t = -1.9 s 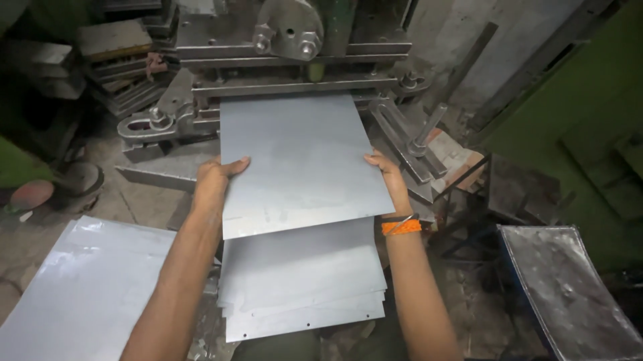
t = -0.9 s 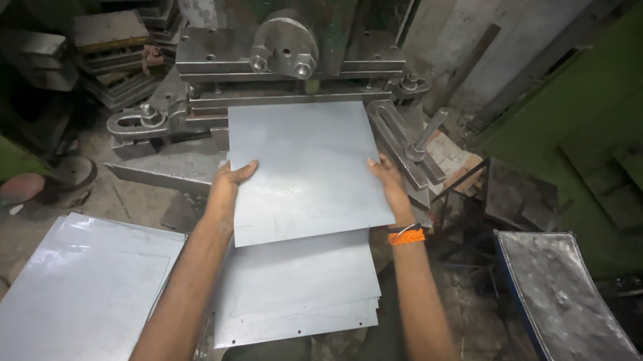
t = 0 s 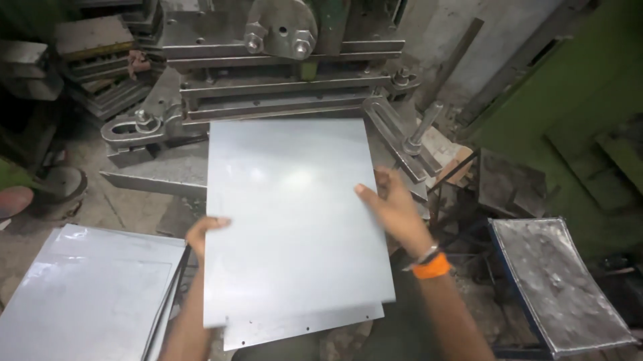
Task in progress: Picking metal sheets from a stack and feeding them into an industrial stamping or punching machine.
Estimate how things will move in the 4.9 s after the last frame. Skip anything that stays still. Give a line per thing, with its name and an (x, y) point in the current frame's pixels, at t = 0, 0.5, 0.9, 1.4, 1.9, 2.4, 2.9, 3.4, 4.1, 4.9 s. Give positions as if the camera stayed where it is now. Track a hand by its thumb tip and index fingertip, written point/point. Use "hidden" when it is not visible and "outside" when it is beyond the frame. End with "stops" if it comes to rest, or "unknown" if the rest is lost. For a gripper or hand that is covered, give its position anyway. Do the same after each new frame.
grey metal sheet: (293, 216) (293, 165) (292, 163) (290, 163) (290, 163) (297, 261) stops
grey metal sheet: (85, 301) (85, 301) (85, 301) (85, 301) (85, 301) (85, 301) (49, 344) (72, 351) (294, 164) (307, 157)
left hand: (230, 228)/(223, 224) (236, 149)/(226, 138) (236, 149)/(228, 140) (233, 146)/(224, 137) (235, 146)/(227, 135) (235, 218)/(185, 190) outside (73, 334)/(43, 341) (241, 166)/(234, 154) (249, 154)/(239, 142)
right hand: (357, 188)/(378, 165) (370, 152)/(367, 144) (368, 155)/(368, 149) (366, 153)/(364, 147) (366, 150)/(364, 145) (337, 228)/(363, 189) outside/(142, 329) outside/(123, 343) (365, 171)/(362, 153) (378, 157)/(369, 149)

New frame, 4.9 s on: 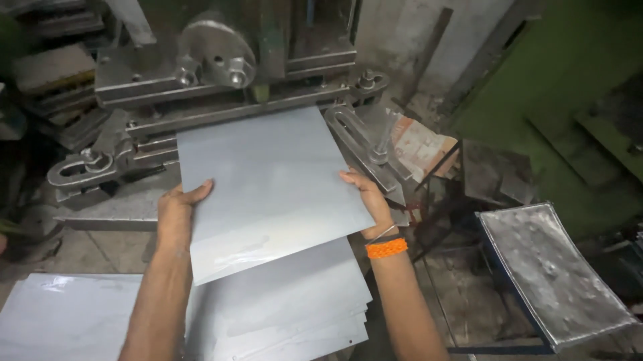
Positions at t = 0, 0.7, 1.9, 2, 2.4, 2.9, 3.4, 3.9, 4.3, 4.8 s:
grey metal sheet: (266, 189) (264, 196) (268, 187) (270, 187) (271, 184) (273, 183) (277, 179) (278, 244) stops
grey metal sheet: (70, 323) (70, 323) (70, 323) (70, 323) (70, 323) (70, 323) (70, 323) (70, 323) outside outside
left hand: (211, 187)/(200, 175) (181, 204)/(200, 200) (210, 179)/(199, 167) (211, 181)/(199, 167) (212, 180)/(199, 167) (211, 176)/(200, 165) (209, 171)/(202, 160) (189, 241)/(133, 226) outside (145, 321)/(111, 311)
right hand: (347, 176)/(338, 167) (329, 193)/(335, 178) (339, 183)/(337, 171) (342, 183)/(339, 172) (345, 185)/(345, 177) (342, 183)/(343, 176) (338, 183)/(338, 170) (288, 281)/(292, 238) outside outside

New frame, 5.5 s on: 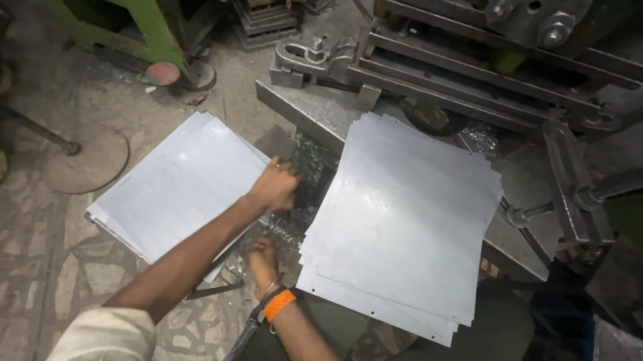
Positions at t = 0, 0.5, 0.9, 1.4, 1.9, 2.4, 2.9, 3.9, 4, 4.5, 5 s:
grey metal sheet: (183, 189) (186, 211) (232, 212) (382, 211) (413, 204) (442, 171) (452, 169) (442, 167) (439, 168) (402, 195) (409, 224)
left hand: (292, 197)/(295, 182) (199, 218)/(169, 205) (183, 190)/(175, 188) (267, 136)/(296, 133) (353, 173)/(352, 157) (396, 153)/(393, 125) (408, 147)/(399, 118) (396, 141)/(387, 114) (395, 139)/(384, 116) (321, 141)/(370, 161) (344, 206)/(358, 187)
right hand: (251, 254)/(254, 241) (222, 269)/(239, 244) (259, 236)/(275, 201) (486, 206)/(524, 193) (485, 258)/(490, 225) (508, 213)/(516, 196) (528, 202)/(529, 190) (519, 200)/(520, 188) (515, 198)/(514, 186) (474, 218)/(481, 202) (467, 216)/(511, 181)

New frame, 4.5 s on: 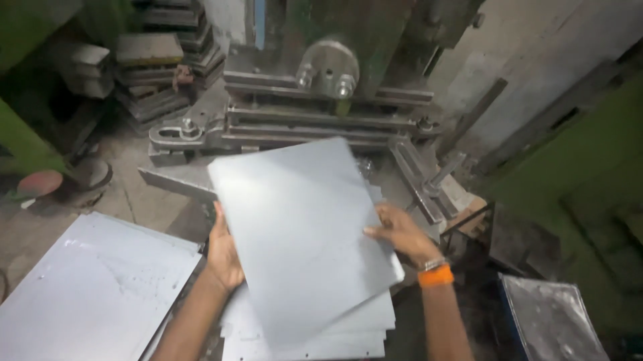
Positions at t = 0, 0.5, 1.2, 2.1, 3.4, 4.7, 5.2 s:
grey metal sheet: (301, 233) (318, 254) (333, 193) (333, 196) (320, 246) stops
grey metal sheet: (95, 293) (95, 293) (95, 293) (95, 293) (95, 293) (87, 312) (83, 315)
left hand: (216, 209)/(271, 212) (263, 261)/(274, 238) (289, 174)/(280, 163) (289, 173)/(279, 160) (139, 213)/(98, 198) (207, 265)/(206, 248) (208, 262)/(201, 251)
right hand: (365, 231)/(368, 215) (352, 231)/(373, 193) (412, 220)/(414, 207) (409, 213)/(412, 205) outside/(163, 317) (165, 353)/(170, 351) (160, 354)/(167, 354)

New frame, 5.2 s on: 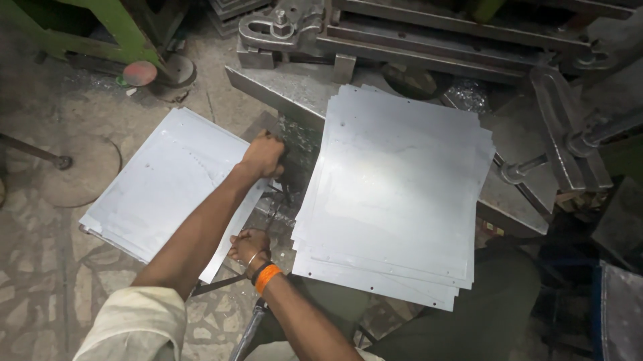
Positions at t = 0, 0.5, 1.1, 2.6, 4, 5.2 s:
grey metal sheet: (173, 191) (174, 191) (174, 194) (180, 191) (180, 193) (193, 196)
left hand: (281, 169)/(275, 157) (282, 166)/(277, 154) (283, 161)/(277, 141) (281, 169)/(276, 157) (284, 182)/(281, 171) (212, 159)/(188, 133)
right hand: (232, 239)/(238, 240) (232, 238)/(238, 238) (236, 238)/(239, 238) (238, 240)/(241, 236) (241, 233)/(246, 235) (239, 233)/(258, 232)

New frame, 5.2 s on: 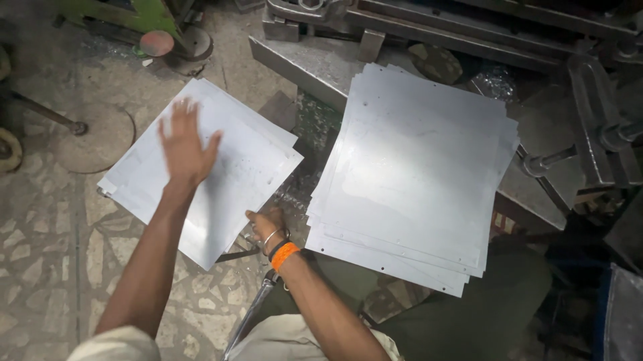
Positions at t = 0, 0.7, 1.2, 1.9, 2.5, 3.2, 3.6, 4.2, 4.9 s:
grey metal sheet: (203, 172) (216, 161) (437, 112) (455, 105) (449, 110) (382, 193) (433, 144) (452, 116) (446, 109)
left hand: (224, 135)/(200, 108) (169, 156)/(157, 147) (368, 109)/(366, 91) (396, 91)/(393, 76) (387, 90)/(381, 77) (321, 164)/(327, 169) (385, 93)/(378, 88) (408, 63)/(399, 43) (406, 57)/(395, 36)
right hand: (246, 213)/(264, 213) (245, 177)/(252, 156) (515, 161)/(522, 134) (543, 149)/(537, 137) (546, 137)/(528, 132) (405, 142)/(444, 66) (530, 181)/(532, 164) (560, 143)/(551, 136) (510, 164)/(522, 134)

